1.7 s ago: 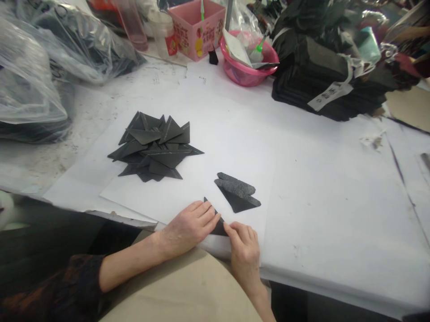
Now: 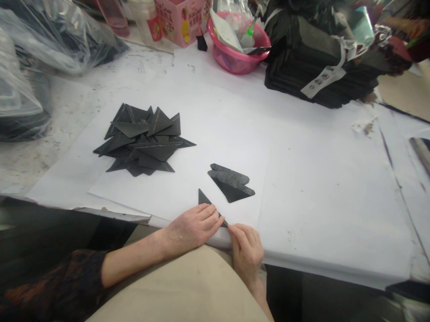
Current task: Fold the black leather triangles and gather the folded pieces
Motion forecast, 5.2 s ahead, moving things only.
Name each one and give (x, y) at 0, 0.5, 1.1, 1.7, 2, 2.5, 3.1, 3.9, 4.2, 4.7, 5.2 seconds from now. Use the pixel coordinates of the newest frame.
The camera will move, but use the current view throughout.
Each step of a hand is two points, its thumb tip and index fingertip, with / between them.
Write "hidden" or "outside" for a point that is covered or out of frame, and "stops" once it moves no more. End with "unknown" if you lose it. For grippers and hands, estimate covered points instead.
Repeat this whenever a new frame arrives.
black leather triangle: (209, 206) (209, 206) (209, 206) (209, 206) (209, 206) (209, 206) (210, 207) (214, 225) (217, 231) (214, 228) (211, 214)
left hand: (215, 226)/(224, 218) (215, 228)/(226, 221) (215, 229)/(227, 222) (215, 228)/(227, 223) (218, 229)/(229, 222) (217, 229)/(229, 223) (214, 228)/(224, 223) (228, 222)/(223, 226) (226, 226)/(223, 229) (219, 221)/(214, 224) (198, 198)/(185, 208)
right hand: (234, 231)/(229, 227) (234, 233)/(227, 229) (236, 233)/(229, 230) (236, 234)/(230, 229) (236, 235)/(229, 228) (240, 237)/(233, 228) (231, 228)/(231, 228) (231, 232)/(229, 229) (233, 229)/(230, 233) (229, 222)/(228, 230) (234, 211)/(229, 222)

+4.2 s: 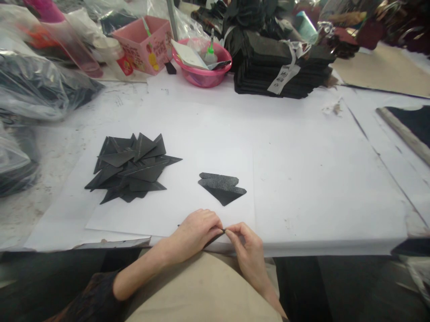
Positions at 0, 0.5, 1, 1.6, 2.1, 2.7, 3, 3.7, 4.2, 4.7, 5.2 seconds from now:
black leather triangle: (214, 235) (210, 233) (205, 220) (203, 222) (142, 169) stops
black leather triangle: (223, 192) (223, 192) (223, 192) (223, 192) (223, 193) (224, 197) (227, 220) (224, 221) (223, 221) (220, 223) (219, 224)
left hand: (221, 228)/(220, 232) (214, 226)/(211, 230) (191, 208)/(181, 221) (189, 207)/(182, 221) (127, 175)/(135, 183) (207, 194)/(211, 188) (205, 195)/(207, 190) (207, 198)/(211, 191) (210, 213)/(211, 213) (210, 212)/(212, 207) (208, 214)/(212, 210)
right hand: (230, 230)/(228, 234) (224, 224)/(225, 232) (226, 212)/(226, 224) (215, 216)/(216, 223) (233, 199)/(231, 199) (229, 197)/(229, 196) (229, 219)/(229, 209) (228, 219)/(225, 212) (227, 218)/(224, 212) (221, 214)/(216, 212) (220, 215)/(215, 212)

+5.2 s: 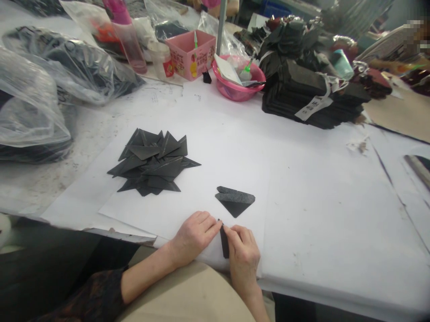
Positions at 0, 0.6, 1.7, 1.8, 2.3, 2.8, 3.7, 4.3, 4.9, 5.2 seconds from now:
black leather triangle: (225, 241) (225, 241) (217, 232) (217, 232) (220, 234) (220, 235) (222, 237) (226, 239) stops
left hand: (217, 228)/(222, 224) (217, 227)/(220, 225) (211, 221)/(215, 216) (210, 223)/(216, 218) (209, 223)/(216, 217) (209, 226)/(218, 218) (211, 228)/(221, 221) (216, 234)/(227, 227) (221, 237)/(231, 230) (224, 238)/(231, 231)
right hand: (229, 233)/(224, 227) (229, 233)/(224, 226) (222, 223)/(216, 217) (222, 222)/(216, 216) (228, 231)/(223, 226) (228, 233)/(223, 224) (233, 239)/(227, 233) (238, 246)/(232, 238) (241, 249)/(236, 243) (242, 249)/(235, 241)

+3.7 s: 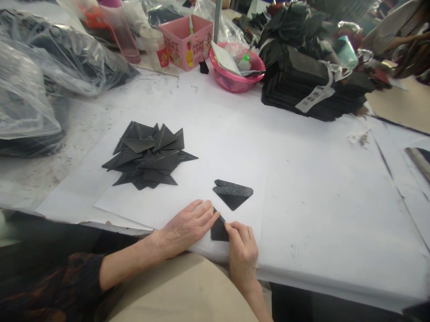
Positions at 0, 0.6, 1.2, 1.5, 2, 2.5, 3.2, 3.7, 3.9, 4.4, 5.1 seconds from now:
left hand: (209, 221)/(219, 213) (214, 227)/(224, 219) (219, 230)/(228, 222) (221, 230)/(229, 223) (224, 233)/(232, 226) (228, 239)/(236, 232) (229, 243)/(239, 236) (231, 243)/(241, 237) stops
right hand: (230, 232)/(224, 225) (236, 238)/(230, 230) (238, 241)/(233, 235) (239, 241)/(233, 233) (243, 245)/(237, 240) (245, 246)/(237, 239) (247, 249)/(240, 243) (247, 250)/(242, 244) (247, 251)/(242, 244) (247, 251)/(241, 244) (248, 254)/(243, 245)

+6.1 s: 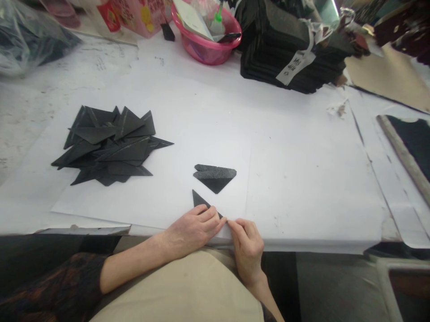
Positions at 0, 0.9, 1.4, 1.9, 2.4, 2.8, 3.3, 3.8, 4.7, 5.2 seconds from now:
black leather triangle: (205, 206) (204, 206) (205, 206) (211, 214) (208, 215) (205, 216) (198, 211) (158, 168) (141, 151) (141, 151)
black leather triangle: (215, 180) (215, 180) (215, 180) (215, 180) (215, 180) (215, 180) (215, 180) (215, 180) (212, 186) (207, 199)
black leather triangle: (214, 167) (214, 167) (214, 167) (214, 167) (214, 167) (214, 167) (214, 167) (214, 167) (209, 174) (209, 181)
left hand: (214, 226)/(227, 220) (215, 226)/(227, 219) (215, 225)/(224, 219) (202, 214)/(212, 207) (196, 211)/(206, 204) (200, 209)/(205, 200) (176, 202)/(171, 212) (126, 164)/(127, 180) (193, 179)/(203, 177) (194, 178)/(203, 177)
right hand: (234, 228)/(227, 222) (231, 225)/(229, 223) (232, 225)/(232, 227) (228, 222)/(230, 227) (221, 219)/(224, 221) (219, 218)/(218, 222) (221, 217)/(221, 223) (222, 193)/(219, 199) (216, 191)/(214, 188) (215, 198)/(212, 194)

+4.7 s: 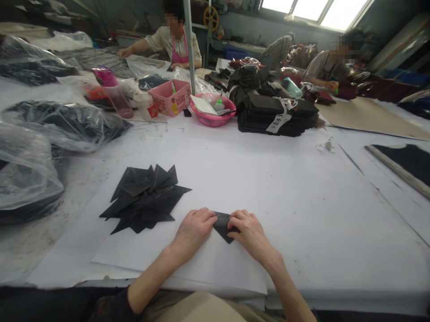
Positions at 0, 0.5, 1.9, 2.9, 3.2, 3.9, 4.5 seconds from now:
black leather triangle: (226, 227) (223, 242) (227, 265) stops
black leather triangle: (222, 216) (223, 223) (227, 225) stops
left hand: (209, 222)/(218, 220) (210, 221)/(218, 220) (216, 252)/(217, 252) (215, 256)/(219, 251) (215, 254)/(220, 244) (215, 255)/(219, 248) (215, 256)/(219, 249)
right hand: (230, 233)/(228, 230) (230, 240)/(227, 237) (228, 256)/(226, 249) (230, 257)/(222, 250) stops

